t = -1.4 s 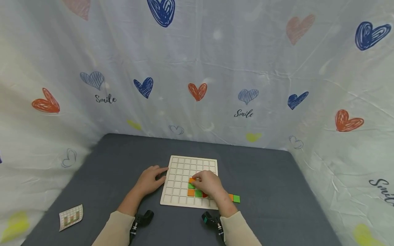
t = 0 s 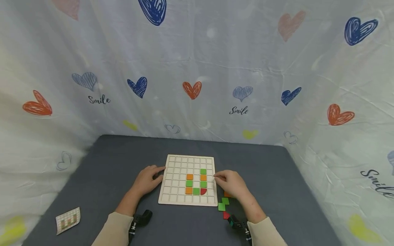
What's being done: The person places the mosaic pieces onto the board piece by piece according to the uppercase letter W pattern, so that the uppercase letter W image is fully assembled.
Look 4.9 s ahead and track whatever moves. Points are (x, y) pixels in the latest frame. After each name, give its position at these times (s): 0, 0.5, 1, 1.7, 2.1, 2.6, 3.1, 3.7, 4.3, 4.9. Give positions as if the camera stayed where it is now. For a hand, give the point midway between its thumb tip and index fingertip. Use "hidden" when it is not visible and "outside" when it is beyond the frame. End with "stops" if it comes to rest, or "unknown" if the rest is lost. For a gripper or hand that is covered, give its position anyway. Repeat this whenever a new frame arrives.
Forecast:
green square tile: (233, 195) (233, 195) (234, 195) (225, 185) (205, 183) (185, 185) (180, 191) stops
right hand: (213, 179) (231, 193) (232, 198) (224, 188) (205, 185) (184, 187) (181, 195) (182, 195) (210, 203) (222, 211)

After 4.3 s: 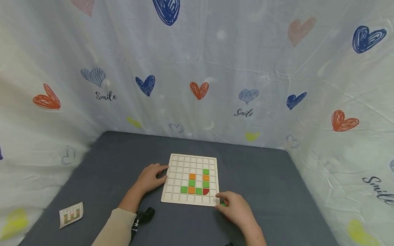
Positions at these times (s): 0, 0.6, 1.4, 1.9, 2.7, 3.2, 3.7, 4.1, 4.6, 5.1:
red quarter-circle tile: (228, 216) (228, 216) hidden hidden (229, 217) (224, 215) (223, 216) (216, 203) (197, 189) (179, 188)
right hand: (213, 203) (224, 212) (220, 209) (223, 212) (228, 222) (227, 222) (223, 221) (217, 206) (199, 191) (181, 190)

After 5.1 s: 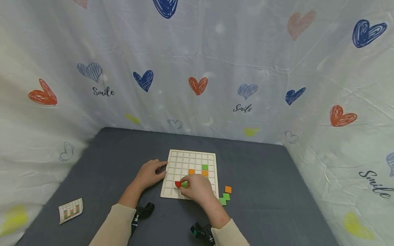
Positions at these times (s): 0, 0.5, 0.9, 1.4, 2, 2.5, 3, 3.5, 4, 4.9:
green square tile: (222, 201) (222, 201) (222, 201) (222, 201) (222, 201) (222, 201) (216, 194) (196, 183) (176, 180) (175, 177)
right hand: (180, 186) (177, 187) (175, 185) (185, 186) (214, 197) (220, 203) (212, 196) (193, 186) (174, 181) (174, 180)

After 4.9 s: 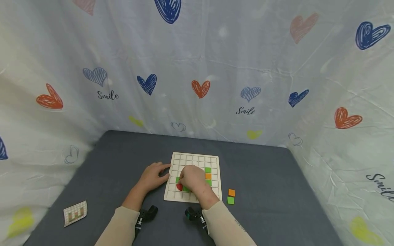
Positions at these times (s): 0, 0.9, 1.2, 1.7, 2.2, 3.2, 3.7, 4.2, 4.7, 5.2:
orange square tile: (231, 193) (231, 193) (231, 193) (232, 193) (232, 192) (220, 177) (198, 170) (182, 174) stops
right hand: (177, 183) (183, 179) (197, 184) (223, 190) (231, 194) (219, 179) (197, 172) (181, 175) stops

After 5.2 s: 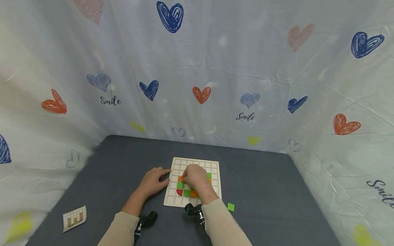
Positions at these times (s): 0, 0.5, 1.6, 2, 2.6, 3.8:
green square tile: (231, 207) hidden (231, 208) (230, 205) (216, 188) (181, 174)
right hand: (180, 181) (195, 184) (230, 210) (228, 208) (214, 190) (179, 175)

